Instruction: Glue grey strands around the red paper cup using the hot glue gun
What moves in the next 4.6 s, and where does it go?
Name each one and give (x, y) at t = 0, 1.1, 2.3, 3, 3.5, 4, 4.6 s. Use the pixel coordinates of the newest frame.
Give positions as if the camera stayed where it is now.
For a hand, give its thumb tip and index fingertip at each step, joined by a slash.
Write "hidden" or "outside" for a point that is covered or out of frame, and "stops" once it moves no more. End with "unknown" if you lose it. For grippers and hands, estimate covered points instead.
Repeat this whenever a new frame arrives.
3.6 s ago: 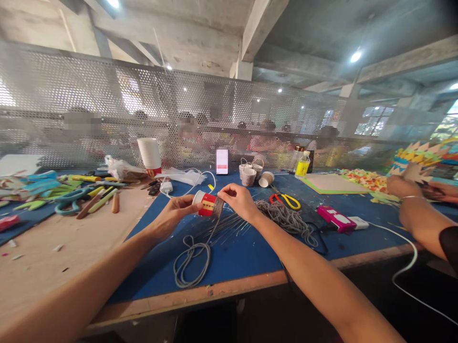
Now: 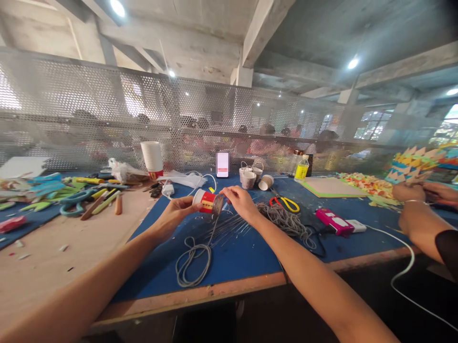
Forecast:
red paper cup: (208, 202) (201, 196) (197, 195) (196, 195) (193, 193) stops
blue hot glue gun: hidden hidden (234, 197) (234, 180) (225, 191) (221, 194) (221, 194)
left hand: (204, 205)/(209, 203) (198, 198)/(202, 199) (196, 197)/(198, 193) (194, 195)/(197, 194) stops
right hand: (224, 189)/(220, 194) (213, 206)/(217, 196) (238, 201)/(241, 196) (230, 186)/(231, 182) (216, 196)/(216, 194) (213, 201)/(215, 198) (213, 200)/(215, 197)

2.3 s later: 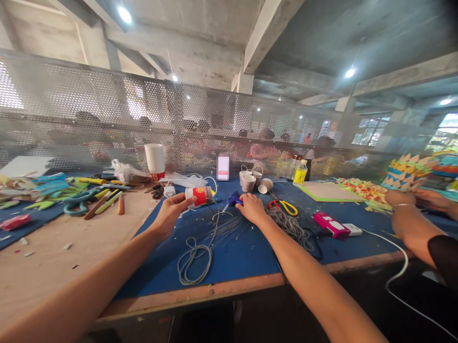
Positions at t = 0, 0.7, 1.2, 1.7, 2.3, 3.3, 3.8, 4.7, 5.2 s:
blue hot glue gun: (235, 199) (235, 183) (226, 193) (222, 196) stops
right hand: (238, 203)/(241, 199) (231, 188)/(232, 185) (217, 198)/(218, 196) (214, 203)/(216, 200) stops

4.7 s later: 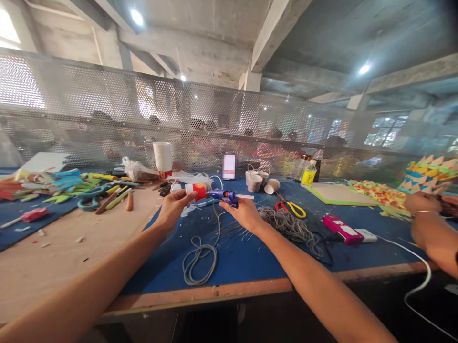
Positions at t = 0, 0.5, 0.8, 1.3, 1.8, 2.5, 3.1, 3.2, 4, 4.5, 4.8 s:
red paper cup: (199, 191) (199, 192) (199, 191) (200, 193) (202, 193) (204, 194) (205, 195) (205, 195) (205, 196) (211, 204) (214, 207)
blue hot glue gun: (228, 197) (228, 198) (228, 197) (229, 197) (230, 194) (242, 188) (240, 197) (240, 197) (243, 196) hidden hidden
left hand: (199, 192)/(200, 191) (198, 192)/(199, 192) (197, 192)/(199, 194) (200, 193)/(201, 192) (202, 195)/(202, 197) (203, 196)/(204, 194) (202, 196)/(204, 194) (202, 195)/(205, 194) (204, 198)/(205, 196) (211, 204)/(213, 203) (214, 207)/(216, 207)
right hand: (221, 204)/(224, 203) (221, 204)/(223, 201) (221, 204)/(222, 200) (221, 202)/(223, 200) (222, 201)/(224, 198) (241, 196)/(245, 190) (242, 198)/(241, 193) (227, 198)/(227, 195) (222, 213)/(220, 210) (222, 200)/(222, 202) (223, 199)/(222, 202)

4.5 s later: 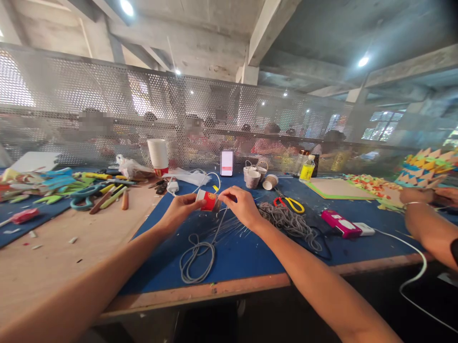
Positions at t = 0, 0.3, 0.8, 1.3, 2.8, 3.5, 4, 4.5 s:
left hand: (208, 201)/(210, 200) (211, 204)/(213, 204) (211, 206)/(213, 207) stops

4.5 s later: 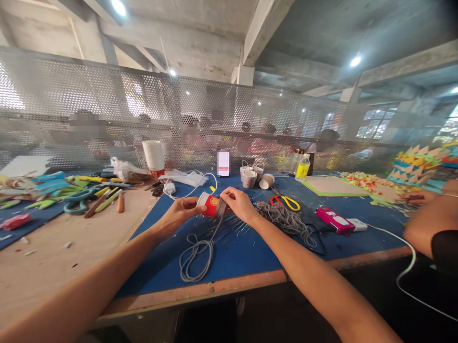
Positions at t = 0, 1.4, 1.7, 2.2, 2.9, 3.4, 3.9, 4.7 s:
red paper cup: (210, 206) (208, 206) (208, 206) (203, 197) (202, 196) (199, 191) stops
blue hot glue gun: hidden hidden hidden hidden (241, 196) (241, 196) (236, 196) (236, 177)
left hand: (208, 209)/(211, 208) (207, 206)/(212, 202) (207, 206)/(213, 202) (202, 201)/(205, 200) (198, 197)/(200, 199) (195, 195)/(198, 194) (196, 195)/(198, 193) (193, 193)/(195, 193)
right hand: (221, 195)/(221, 199) (221, 196)/(221, 201) (220, 197)/(221, 201) (214, 198)/(217, 195) (213, 205)/(218, 196) (213, 203)/(216, 210) (242, 200)/(245, 197) (232, 183)/(232, 184)

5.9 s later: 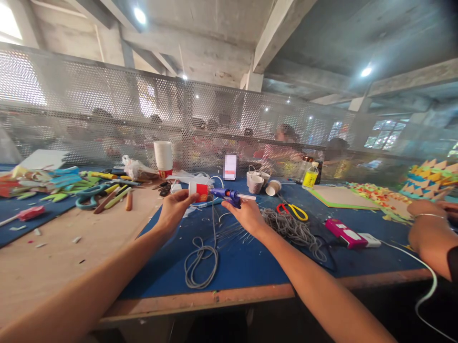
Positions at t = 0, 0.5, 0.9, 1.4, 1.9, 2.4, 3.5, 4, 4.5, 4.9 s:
blue hot glue gun: (230, 196) (231, 197) (231, 198) (230, 199) (230, 199) (230, 199) (231, 198) (231, 198) (245, 186) (244, 194)
right hand: (223, 202)/(226, 199) (223, 203)/(226, 199) (223, 203)/(226, 200) (223, 204)/(226, 199) (222, 205)/(225, 200) (222, 205)/(225, 203) (222, 204)/(225, 200) (222, 204)/(224, 200) (235, 191)/(236, 193) (246, 201)/(248, 195)

